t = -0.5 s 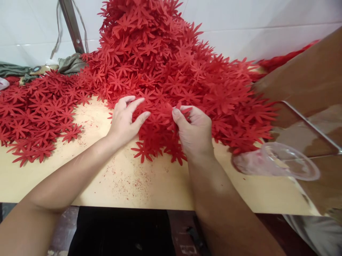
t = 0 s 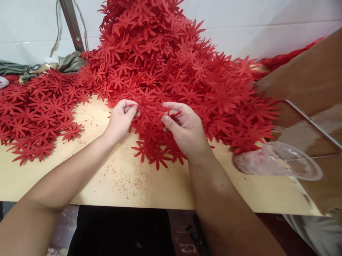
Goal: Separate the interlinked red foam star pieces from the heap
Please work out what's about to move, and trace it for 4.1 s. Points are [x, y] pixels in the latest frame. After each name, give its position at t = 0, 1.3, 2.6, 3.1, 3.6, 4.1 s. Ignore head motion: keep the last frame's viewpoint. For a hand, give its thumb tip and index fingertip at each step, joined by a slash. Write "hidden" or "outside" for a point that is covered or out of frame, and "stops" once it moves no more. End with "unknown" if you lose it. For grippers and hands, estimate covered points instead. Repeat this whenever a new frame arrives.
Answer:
red foam star stack: [151, 114] [159, 116] [157, 113] [162, 118] [155, 115] [148, 111]
left hand: [138, 107]/[137, 107] [157, 116]/[152, 113] [143, 106]/[137, 114] [151, 118]/[156, 118] [144, 111]/[142, 118] [142, 104]/[138, 119]
right hand: [159, 115]/[162, 107] [159, 114]/[160, 121] [166, 110]/[171, 113] [168, 108]/[172, 113] [164, 113]/[168, 114] [172, 110]/[178, 96]

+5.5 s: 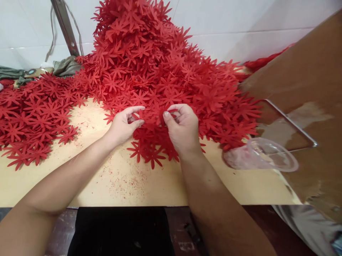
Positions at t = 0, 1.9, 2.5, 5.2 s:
left hand: [144, 122]/[146, 110] [123, 126]/[128, 122] [57, 127]/[66, 118] [124, 113]/[130, 97]
right hand: [161, 113]/[166, 112] [165, 117]/[166, 107] [149, 131]/[145, 128] [123, 106]/[115, 95]

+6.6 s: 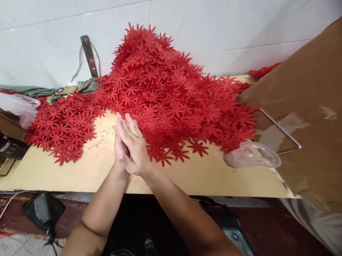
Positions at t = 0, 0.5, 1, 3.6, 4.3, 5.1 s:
single red foam star: hidden hidden hidden [155, 138] [127, 143] [127, 143]
red foam star stack: hidden hidden hidden outside outside [269, 141]
right hand: [123, 149]/[119, 113] [113, 146]/[109, 115] [110, 138]/[107, 124] [256, 143]/[257, 143] outside [268, 144]/[252, 149]

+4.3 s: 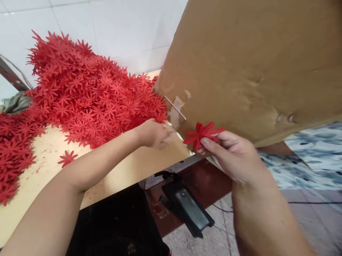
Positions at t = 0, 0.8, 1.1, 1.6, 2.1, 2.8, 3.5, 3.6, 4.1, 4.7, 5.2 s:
red foam star stack: [202, 135] [152, 131] [102, 140] [71, 145] [65, 145] [68, 141] [65, 141] [65, 141] [57, 142] [68, 143] [70, 141]
left hand: [170, 148]/[170, 138] [143, 123]/[150, 131] [105, 133]/[103, 134] [72, 135]/[78, 149] [59, 138]/[76, 146] [68, 141]/[70, 143] [63, 139]/[64, 144] [63, 139]/[64, 145] [57, 138]/[57, 143] [66, 139]/[67, 148] [70, 138]/[72, 144]
right hand: [202, 142]/[198, 140] [151, 134]/[152, 138] [107, 136]/[113, 143] [70, 146]/[74, 144] [65, 142]/[71, 143] [64, 140]/[74, 145] [63, 142]/[80, 146] [64, 140]/[82, 145] [88, 124]/[95, 115] [79, 128]/[88, 129] [93, 123]/[93, 118]

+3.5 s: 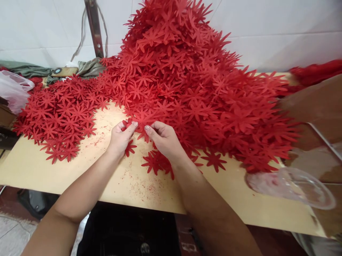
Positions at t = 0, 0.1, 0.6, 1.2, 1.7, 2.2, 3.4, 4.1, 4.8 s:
red foam star stack: [141, 124] [141, 124] [129, 121] [140, 127] stops
left hand: [141, 121]/[134, 126] [140, 121]/[134, 127] [134, 118]/[126, 122] [143, 123]/[135, 131] [144, 123]/[138, 128] [143, 121]/[143, 134] [148, 127]/[143, 126] [146, 126]/[143, 123] [143, 122]/[141, 131]
right hand: [142, 126]/[152, 137] [145, 123]/[156, 137] [173, 113]/[184, 103] [162, 115]/[166, 119] [174, 113]/[175, 107] [146, 125]/[147, 126] [176, 110]/[186, 100] [203, 102]/[184, 105] [142, 130]/[144, 127]

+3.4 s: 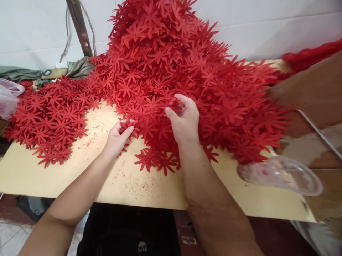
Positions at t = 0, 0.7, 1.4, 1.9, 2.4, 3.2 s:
left hand: [137, 125]/[132, 124] [134, 125]/[132, 122] [131, 121]/[131, 130] [137, 125]/[132, 130] [139, 126]/[136, 128] [132, 124]/[127, 124]
right hand: [165, 106]/[174, 96] [189, 97]/[172, 101] [131, 128]/[133, 126] [160, 110]/[174, 93] [144, 118]/[146, 116] [127, 134]/[127, 128]

